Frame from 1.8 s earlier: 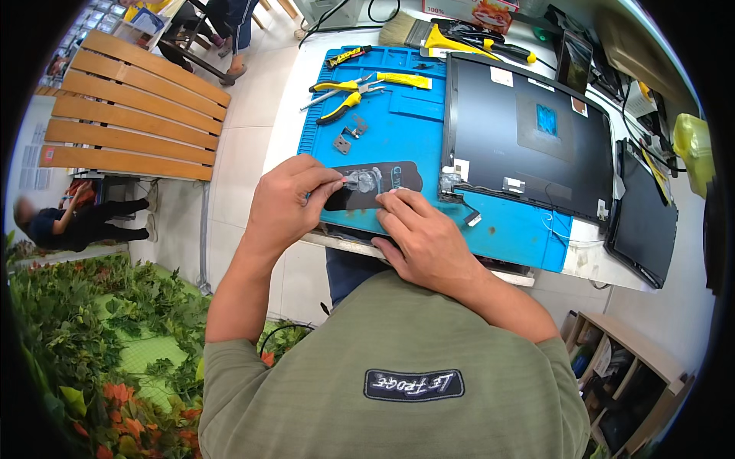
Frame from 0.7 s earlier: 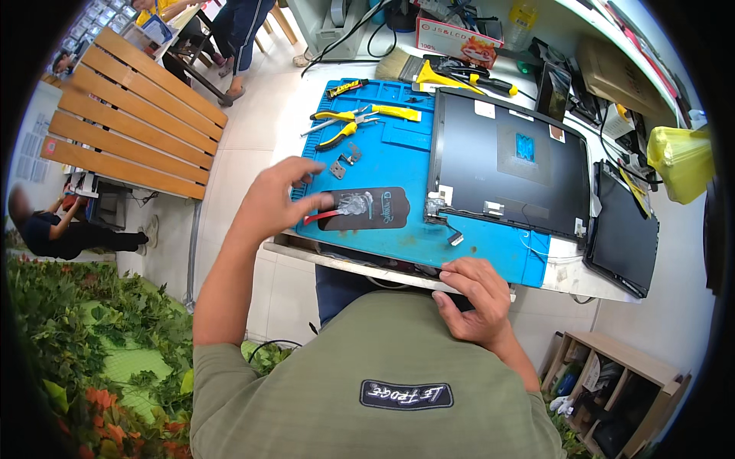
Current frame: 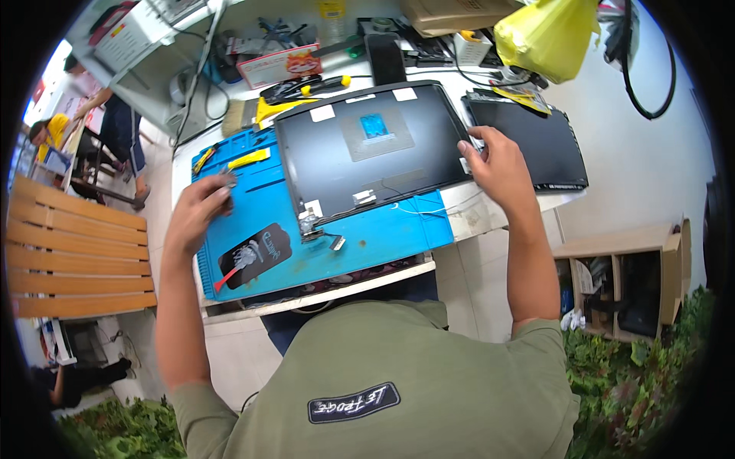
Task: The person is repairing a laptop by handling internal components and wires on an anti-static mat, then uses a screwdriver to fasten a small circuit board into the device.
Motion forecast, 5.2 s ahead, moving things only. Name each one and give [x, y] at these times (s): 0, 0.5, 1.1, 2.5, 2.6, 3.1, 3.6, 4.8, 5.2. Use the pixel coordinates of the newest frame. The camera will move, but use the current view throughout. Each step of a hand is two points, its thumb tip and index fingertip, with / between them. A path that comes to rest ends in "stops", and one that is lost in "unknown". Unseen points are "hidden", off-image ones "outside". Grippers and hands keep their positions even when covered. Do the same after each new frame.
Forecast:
red plastic spatula: [227, 277] [227, 277] hidden [229, 290] [217, 275] [345, 186] stops
black mixing card with gray epoxy: [255, 255] [255, 255] [255, 255] [255, 262] [245, 244] [381, 174] stops
metal laptop hinge: [227, 181] [234, 204] [309, 161] [329, 155] stops
left hand: [226, 190]/[230, 187] [241, 206]/[247, 187] [300, 154]/[295, 142] [221, 269]/[223, 255] [209, 252]/[215, 241] [290, 154]/[282, 155] [290, 178]/[275, 165] [209, 162]/[211, 148] [193, 169]/[202, 148]
right hand: [466, 143]/[474, 134] [352, 223]/[342, 184] [379, 155]/[388, 116] [426, 205]/[427, 179] [464, 182]/[468, 162] [474, 131]/[476, 128] [466, 130]/[469, 130] stops

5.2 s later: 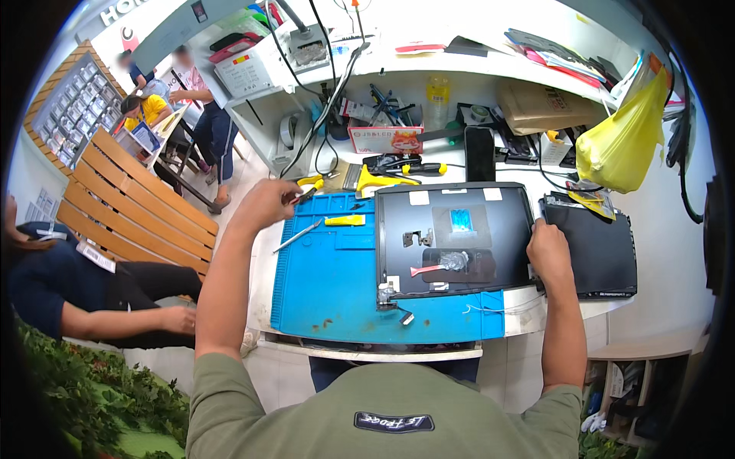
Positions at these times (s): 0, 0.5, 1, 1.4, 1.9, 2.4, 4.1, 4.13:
black laptop lid: [455, 239] [455, 241] [452, 240] [454, 241] [453, 239] [457, 238] [387, 273] [387, 273]
black and yellow epoxy tube: [302, 196] [366, 155] [366, 155] [366, 155] hidden hidden hidden hidden
yellow epoxy tube: [345, 220] [345, 220] [349, 216] [349, 214] [361, 156] [367, 159] stops
left hand: [289, 209]/[300, 193] [342, 212]/[348, 200] [332, 222]/[339, 214] [334, 220]/[338, 208] [355, 162]/[355, 151] [381, 250]/[371, 232] [290, 246]/[291, 226] [292, 238]/[294, 220]
right hand: [539, 233]/[538, 235] [536, 231]/[537, 239] [533, 229]/[535, 239] [534, 230]/[536, 241] [532, 227]/[535, 238] [538, 220]/[541, 229] [481, 266]/[491, 256] [482, 266]/[491, 254]

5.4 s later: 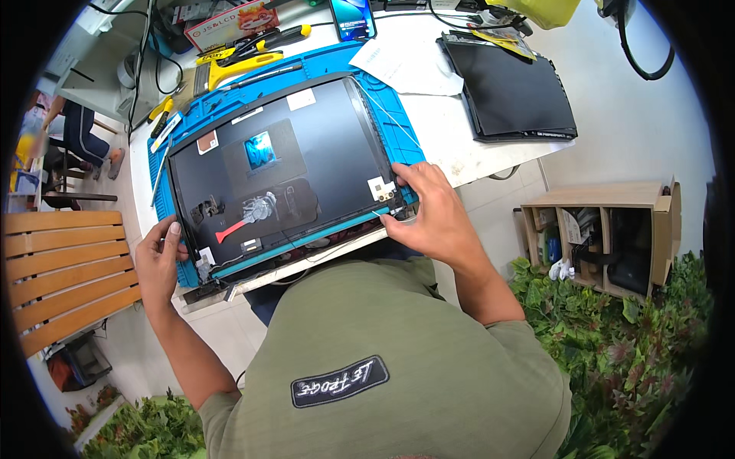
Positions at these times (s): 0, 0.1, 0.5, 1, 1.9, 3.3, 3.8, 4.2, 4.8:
red plastic spatula: [231, 229] [231, 229] [231, 229] [231, 229] [231, 229] [221, 211] [223, 204] [223, 207] [237, 206]
black laptop lid: [276, 174] [274, 173] [269, 168] [265, 169] [259, 174] stops
left hand: [175, 224]/[175, 218] [176, 225]/[174, 219] [180, 227]/[177, 220] [156, 202]/[155, 195] [208, 222]/[201, 205] [228, 208]/[223, 209] [235, 209]/[231, 207] [237, 209]/[228, 207] [237, 212]/[236, 203]
right hand: [390, 217]/[398, 166] [387, 214]/[395, 164] [388, 206]/[392, 165] [395, 185]/[396, 166] [311, 209]/[302, 185] [286, 218]/[291, 210] stops

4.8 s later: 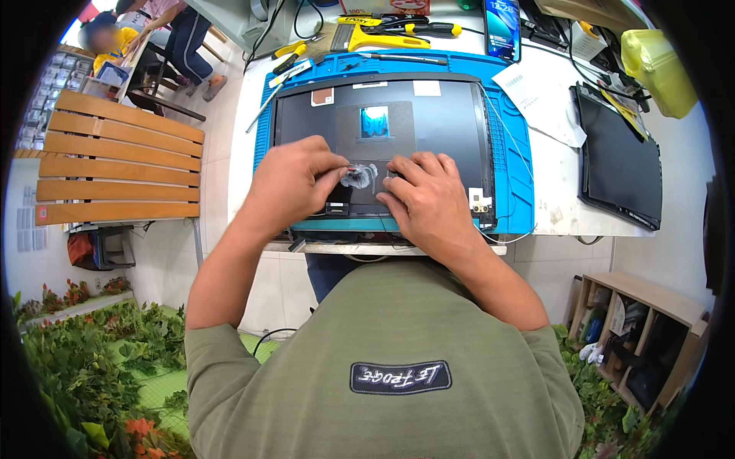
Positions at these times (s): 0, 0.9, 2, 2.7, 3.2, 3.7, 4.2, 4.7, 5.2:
red plastic spatula: [345, 168] [349, 181] [347, 176] [355, 185] [344, 187] [350, 177] [324, 161] [328, 167] [335, 166]
left hand: [341, 173]/[343, 164] [345, 191]/[352, 182] [342, 191]/[348, 183] [341, 194]/[350, 185] [340, 195]/[347, 188] [340, 192]/[348, 182] [335, 161]/[326, 161] [344, 169]/[336, 166] [350, 168]/[342, 167]

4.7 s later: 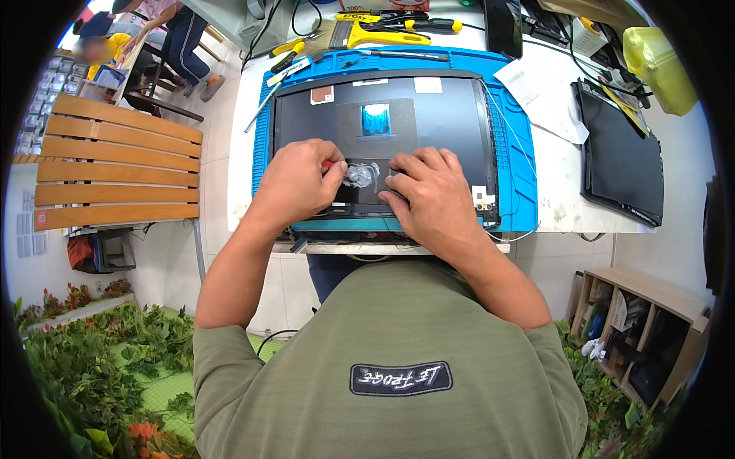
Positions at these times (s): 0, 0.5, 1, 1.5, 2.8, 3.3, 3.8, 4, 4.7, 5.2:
red plastic spatula: [330, 165] [337, 164] [346, 187] hidden [334, 183] stops
metal laptop hinge: [302, 155] [302, 155] [302, 155] [307, 158] [496, 204] [491, 209] stops
left hand: [347, 167]/[338, 165] [352, 166]/[344, 165] [345, 197]/[346, 186] [349, 198]/[351, 187] [323, 187]/[326, 178] stops
right hand: [389, 195]/[396, 188] [392, 194]/[395, 187] [365, 152]/[356, 144] [304, 161]/[298, 146] [499, 231]/[499, 214] [480, 243]/[482, 226] [478, 246]/[482, 231] [478, 244]/[484, 229] [480, 245]/[483, 232] [489, 245]/[485, 231]

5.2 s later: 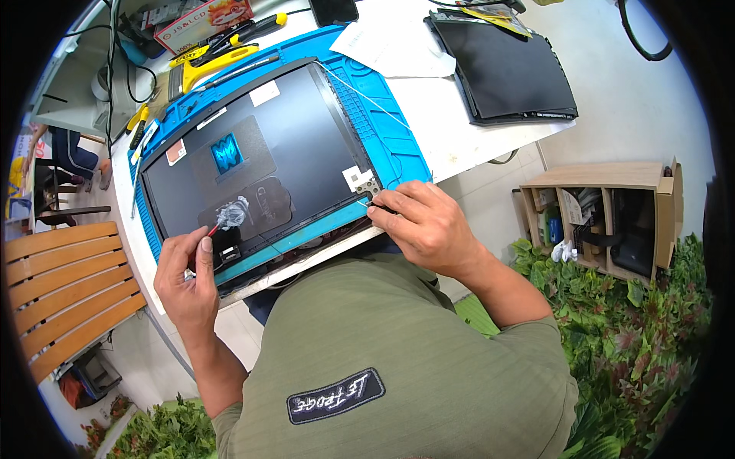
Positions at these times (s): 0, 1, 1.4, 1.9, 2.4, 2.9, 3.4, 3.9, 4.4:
red plastic spatula: [212, 231] [215, 229] [218, 227] [209, 224] [206, 219] [198, 239] [221, 236] stops
metal laptop hinge: [369, 185] [376, 188] [353, 215] [275, 224] [269, 204] [251, 212] [247, 231] [251, 231] [254, 225]
left hand: [206, 239]/[204, 231] [208, 237]/[206, 231] [207, 232]/[207, 227] [208, 219]/[203, 223] [203, 214]/[207, 215] [190, 248]/[190, 238] [215, 246]/[207, 237] stops
right hand: [388, 220]/[377, 208] [398, 189]/[395, 178] [369, 212]/[361, 199] [287, 219]/[288, 212] [276, 198]/[276, 192] [266, 197]/[256, 197] [259, 211]/[246, 213] [265, 212]/[252, 213] [265, 209]/[252, 208]

